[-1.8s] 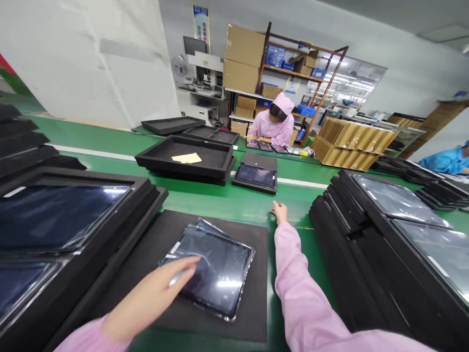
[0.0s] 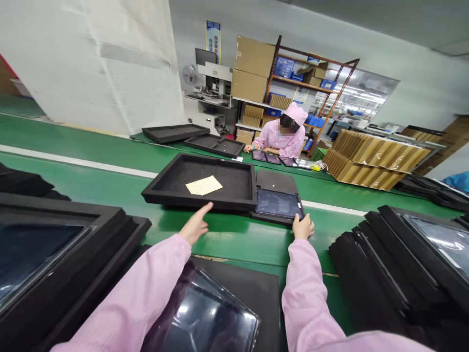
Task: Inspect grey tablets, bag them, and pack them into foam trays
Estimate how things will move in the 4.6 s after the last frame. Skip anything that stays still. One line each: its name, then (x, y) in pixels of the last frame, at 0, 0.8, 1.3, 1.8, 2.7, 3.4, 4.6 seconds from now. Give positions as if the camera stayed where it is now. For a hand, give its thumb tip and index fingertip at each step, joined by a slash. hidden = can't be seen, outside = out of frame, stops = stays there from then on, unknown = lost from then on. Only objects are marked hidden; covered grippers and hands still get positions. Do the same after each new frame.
pair of grey tablets in plastic film: (209, 315) (209, 315) (209, 315) (209, 315) (236, 316) (223, 300) (220, 339)
tablet in open black folio case: (278, 198) (279, 201) (282, 209) stops
right hand: (294, 213)/(299, 211) (295, 209)/(303, 205) (289, 239)/(296, 227) (259, 338)/(279, 300) (253, 303)/(267, 278) (248, 315)/(277, 311) (220, 343)/(223, 309)

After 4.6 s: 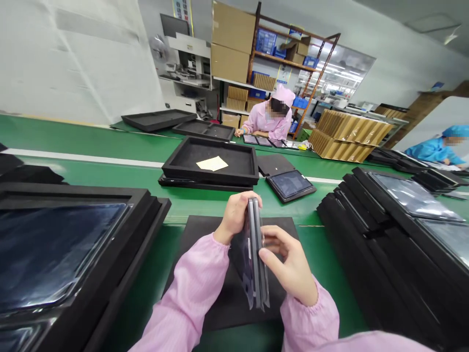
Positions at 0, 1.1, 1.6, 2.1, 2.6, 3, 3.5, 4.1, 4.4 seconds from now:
pair of grey tablets in plastic film: (254, 252) (253, 248) (254, 250) (256, 251) (237, 235) (238, 241) (239, 242) (242, 248) (238, 250)
tablet in open black folio case: (286, 178) (286, 178) (286, 178) (286, 178) (286, 178) (286, 178) (286, 178) (286, 178) (312, 177)
left hand: (246, 193)/(259, 211) (246, 188)/(263, 205) (248, 190)/(264, 205) (232, 201)/(237, 205) unknown
right hand: (256, 250)/(253, 236) (258, 256)/(251, 233) (259, 258)/(252, 235) (254, 264)/(255, 230) (247, 297)/(234, 267) (243, 262)/(240, 265) (248, 259)/(242, 263) (239, 267)/(239, 239) (287, 184)/(290, 181)

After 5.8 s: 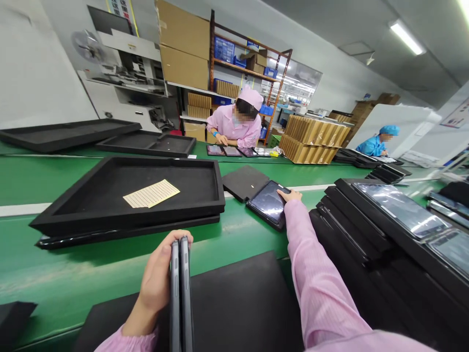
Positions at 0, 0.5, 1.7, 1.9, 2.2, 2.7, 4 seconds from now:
pair of grey tablets in plastic film: (181, 298) (182, 303) outside outside outside hidden hidden
tablet in open black folio case: (260, 195) (242, 196) (238, 193) (242, 195) stops
left hand: (171, 240)/(188, 246) (174, 237)/(185, 243) (185, 244)/(198, 252) (181, 253)/(200, 262) (145, 296)/(196, 272) unknown
right hand: (281, 194)/(286, 191) (260, 201)/(268, 201) (249, 204)/(251, 198) (208, 280)/(221, 291) outside outside/(195, 281) unknown

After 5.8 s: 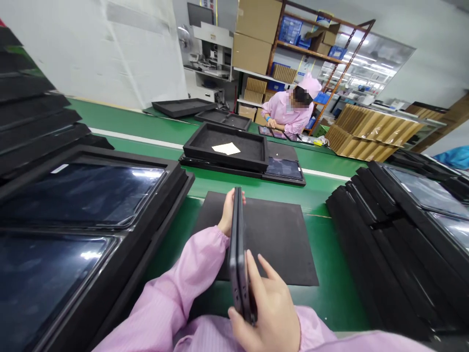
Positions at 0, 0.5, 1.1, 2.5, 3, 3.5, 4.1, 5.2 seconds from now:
pair of grey tablets in plastic film: (239, 254) (245, 226) (240, 222) (254, 221) (248, 220) (249, 242) (248, 220) (242, 210)
left hand: (233, 178)/(242, 189) (243, 176)/(249, 174) (236, 173)/(246, 172) (250, 177)/(256, 176) (240, 173)/(247, 173) (242, 191)/(255, 190) (242, 171)/(249, 173) (234, 169)/(241, 172)
right hand: (237, 301)/(251, 245) (237, 290)/(243, 235) (252, 258)/(240, 230) (260, 248)/(269, 259) (256, 243)/(247, 240) (253, 253)/(257, 258) (252, 248)/(257, 255) (247, 255)/(254, 249)

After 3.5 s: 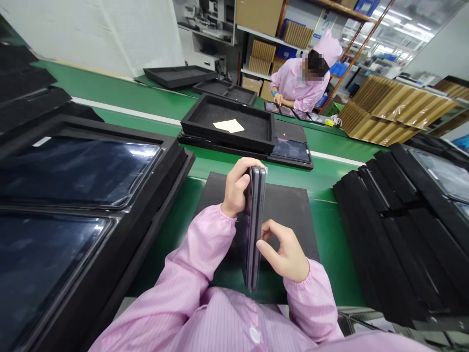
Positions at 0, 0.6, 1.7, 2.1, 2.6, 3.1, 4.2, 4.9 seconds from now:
pair of grey tablets in plastic film: (254, 228) (252, 204) (246, 194) (247, 195) (246, 200) (248, 206) (253, 220) (253, 231)
left hand: (248, 172)/(262, 172) (247, 150)/(255, 153) (238, 148)/(245, 152) (238, 147)/(246, 152) (236, 148)/(246, 149) (238, 149)/(249, 153) (253, 167)/(264, 168) (258, 176)/(270, 176)
right hand: (258, 238)/(262, 243) (257, 232)/(261, 240) (252, 239)/(258, 233) (255, 244)/(258, 237) (255, 250)/(259, 245) (254, 244)/(259, 245) (249, 239)/(264, 245) (242, 242)/(262, 251)

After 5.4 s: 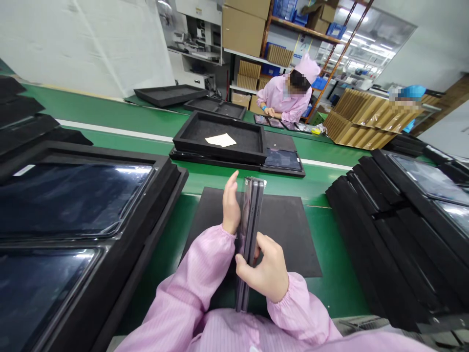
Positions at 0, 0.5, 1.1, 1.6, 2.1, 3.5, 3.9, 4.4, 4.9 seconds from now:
pair of grey tablets in plastic film: (249, 242) (248, 231) (247, 220) (248, 223) (249, 219) (245, 239) (247, 238) (250, 225) (251, 251)
right hand: (244, 254)/(259, 259) (234, 247)/(245, 261) (248, 294)/(262, 272) (259, 252)/(264, 275) (261, 251)/(266, 272) (244, 270)/(267, 279) (238, 272)/(265, 279) (244, 271)/(262, 262) (249, 275)/(273, 285)

